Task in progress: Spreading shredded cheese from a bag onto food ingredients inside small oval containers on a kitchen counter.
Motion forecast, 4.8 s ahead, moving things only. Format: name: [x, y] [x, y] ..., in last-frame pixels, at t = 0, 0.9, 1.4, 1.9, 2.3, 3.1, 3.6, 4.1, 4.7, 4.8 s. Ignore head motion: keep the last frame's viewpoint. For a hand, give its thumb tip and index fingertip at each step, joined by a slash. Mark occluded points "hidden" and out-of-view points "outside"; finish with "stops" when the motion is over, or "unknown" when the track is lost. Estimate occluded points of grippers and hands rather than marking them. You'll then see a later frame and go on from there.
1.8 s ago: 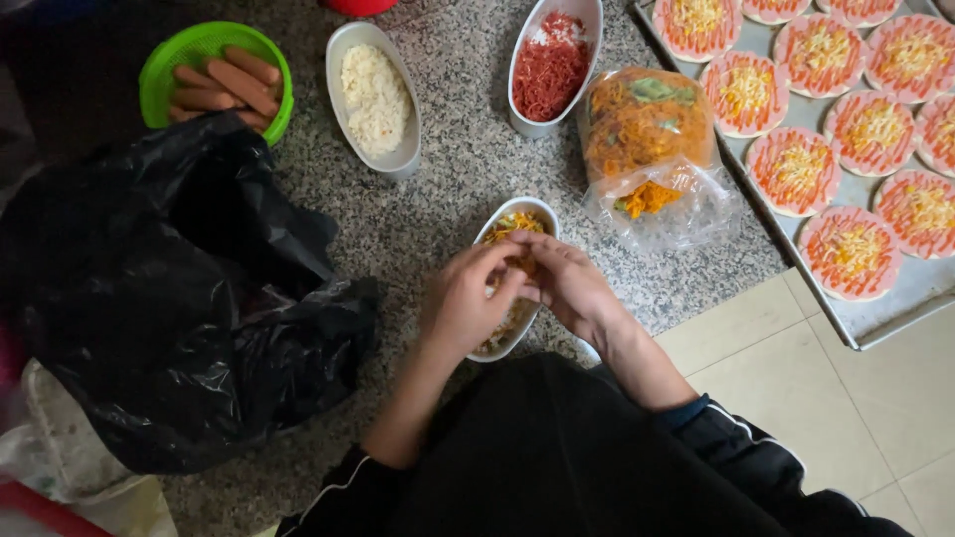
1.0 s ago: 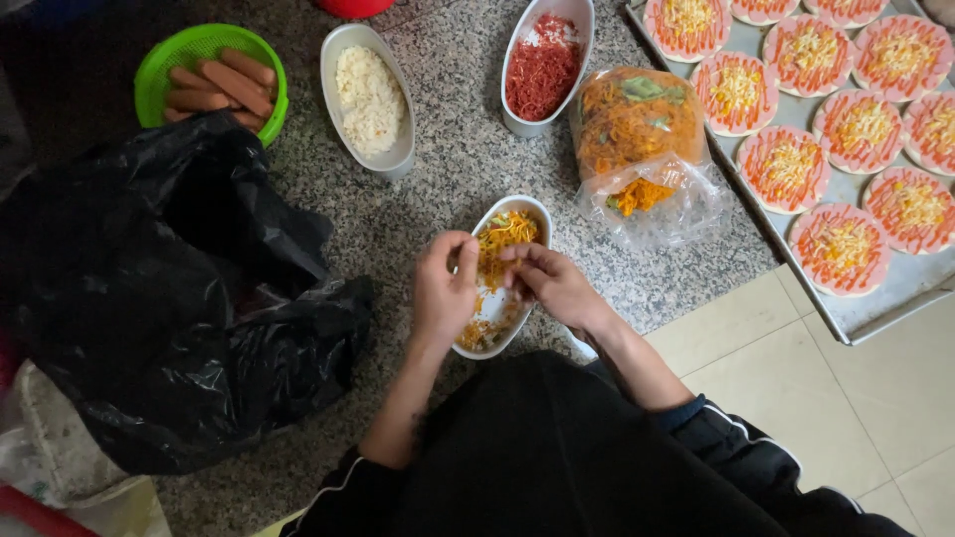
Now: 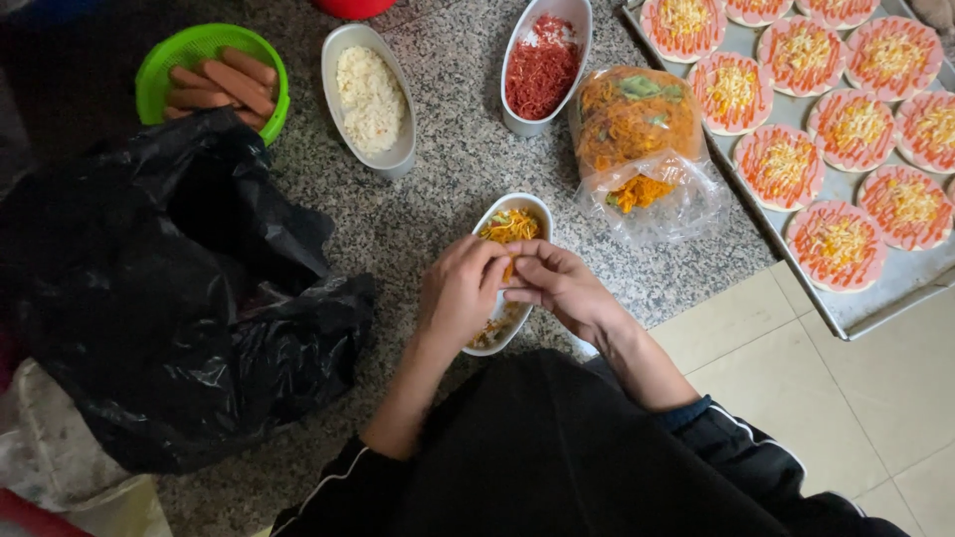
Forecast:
clump of orange shredded cheese: [509, 272] [519, 254] [508, 267] [514, 258] [505, 263] [525, 256] [520, 254] [514, 262] [524, 261] [530, 260]
left hand: [507, 261]/[503, 260] [518, 273]/[512, 265] [495, 267]/[492, 270] [506, 270]/[496, 272] [508, 276]/[499, 280] [502, 269]/[508, 272] [503, 268]/[504, 269] [503, 272]/[496, 276] [477, 267]/[480, 267] [470, 267]/[477, 267]
right hand: [517, 264]/[503, 251] [521, 256]/[511, 239] [518, 267]/[507, 262] [518, 260]/[504, 256] [508, 268]/[505, 260] [508, 257]/[507, 260] [500, 252]/[500, 258] [503, 268]/[514, 272] [524, 270]/[530, 275] [522, 263]/[522, 278]

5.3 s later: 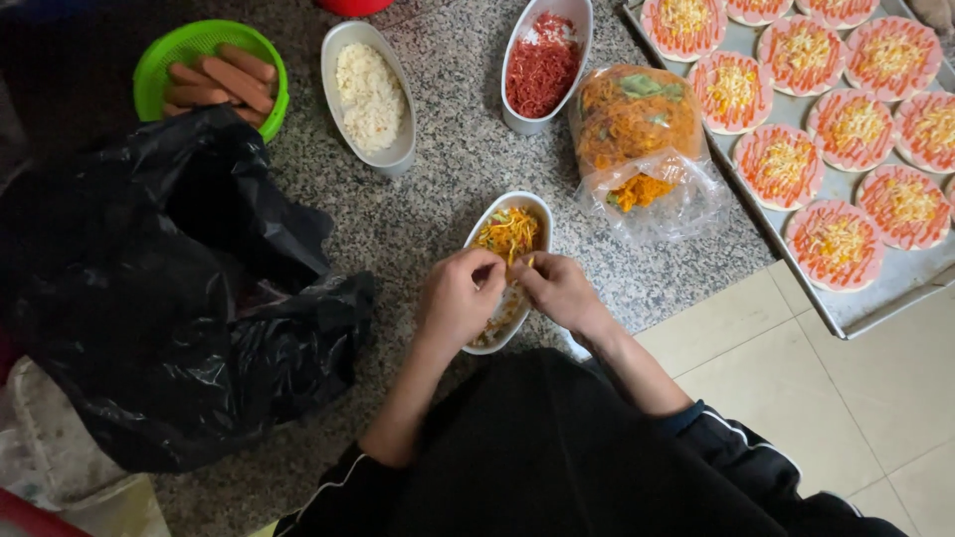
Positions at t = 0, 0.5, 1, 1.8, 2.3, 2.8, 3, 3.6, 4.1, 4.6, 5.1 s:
left hand: [500, 268]/[501, 267] [500, 278]/[495, 278] [503, 276]/[501, 277] [500, 281]/[487, 283] [496, 271]/[500, 267] [503, 264]/[504, 261] [488, 256]/[486, 258] [504, 261]/[505, 260] [504, 262]/[505, 259] [500, 266]/[496, 270] [498, 268]/[496, 274]
right hand: [512, 266]/[511, 279] [501, 269]/[508, 270] [503, 274]/[511, 272] [509, 274]/[515, 265] [518, 252]/[510, 254] [510, 266]/[510, 245] [508, 277]/[501, 254] [507, 257]/[509, 261] [509, 264]/[516, 261] [505, 269]/[512, 267] [500, 274]/[509, 269]

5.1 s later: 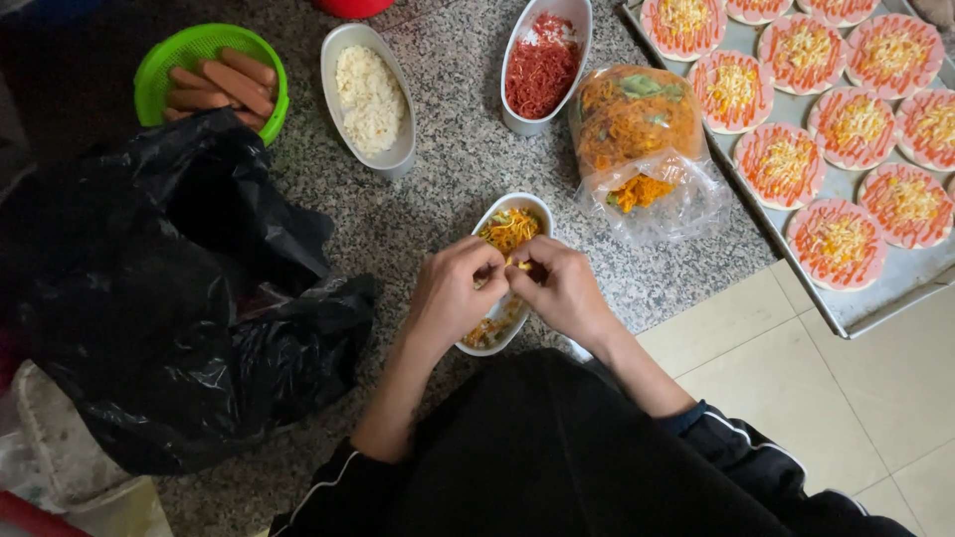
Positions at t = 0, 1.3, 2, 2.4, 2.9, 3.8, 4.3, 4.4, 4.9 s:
left hand: [499, 268]/[497, 275] [508, 267]/[506, 267] [487, 265]/[487, 266] [484, 273]/[488, 269] [524, 281]/[514, 269] [488, 259]/[487, 269] [511, 277]/[507, 271] [511, 275]/[508, 273] [517, 283]/[510, 271]
right hand: [501, 275]/[510, 269] [518, 262]/[517, 257] [522, 260]/[519, 256] [518, 256]/[515, 252] [528, 245]/[502, 242] [518, 265]/[508, 264] [524, 266]/[513, 254] [522, 264]/[513, 247] [519, 265]/[515, 238]

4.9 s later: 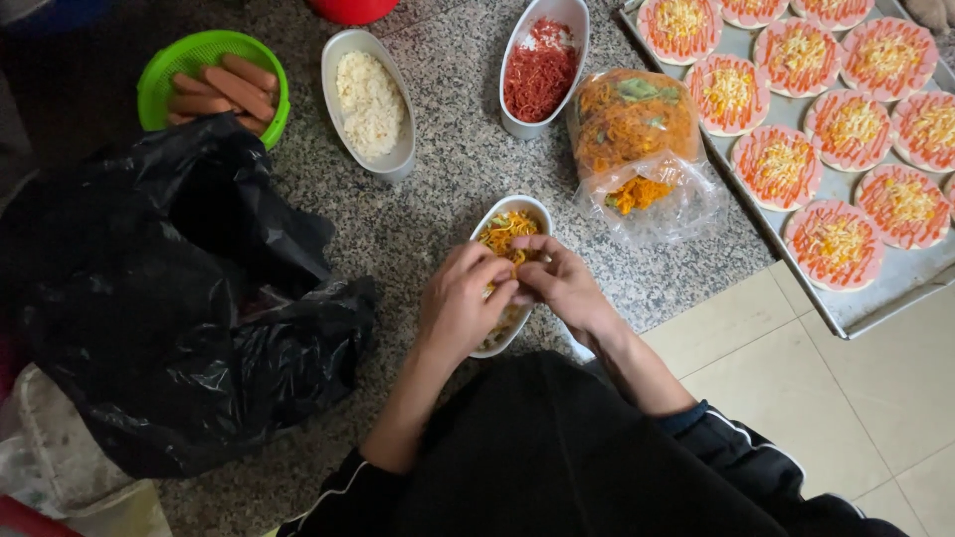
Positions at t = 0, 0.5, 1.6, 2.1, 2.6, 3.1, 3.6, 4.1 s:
clump of orange shredded cheese: [516, 261] [510, 265] [528, 259] [528, 263] [545, 257] [537, 260] [534, 260] [521, 258]
left hand: [515, 285]/[508, 274] [505, 277]/[508, 274] [496, 262]/[491, 254] [496, 274]/[495, 278] [500, 276]/[491, 272] [496, 280]/[496, 278] [495, 282]/[490, 279] [514, 273]/[515, 253]
right hand: [517, 267]/[513, 240] [514, 268]/[498, 241] [506, 261]/[505, 271] [509, 268]/[511, 270] [522, 260]/[520, 265] [521, 262]/[522, 264] [510, 275]/[521, 272] [535, 246]/[505, 248]

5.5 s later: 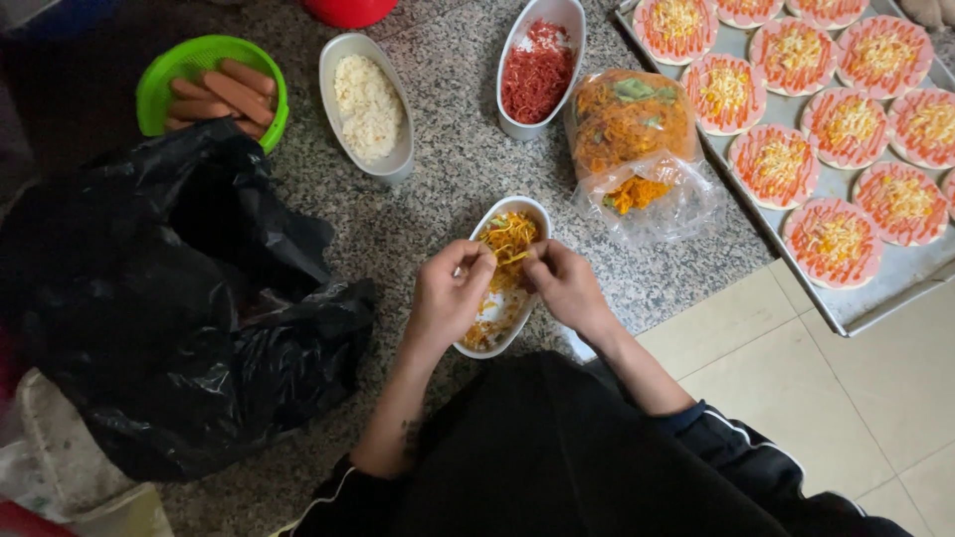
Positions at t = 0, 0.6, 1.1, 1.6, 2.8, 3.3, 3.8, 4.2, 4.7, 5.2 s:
left hand: [487, 262]/[491, 261] [503, 271]/[501, 267] [486, 261]/[491, 270] [512, 268]/[498, 255] [509, 275]/[509, 275] [505, 275]/[510, 277] [502, 265]/[503, 267] [493, 267]/[499, 272] [498, 282]/[485, 276] [499, 265]/[500, 267]
right hand: [525, 259]/[520, 265] [515, 274]/[512, 272] [528, 259]/[525, 262] [511, 269]/[509, 276] [505, 269]/[507, 267] [524, 263]/[526, 261] [506, 267]/[505, 273] stops

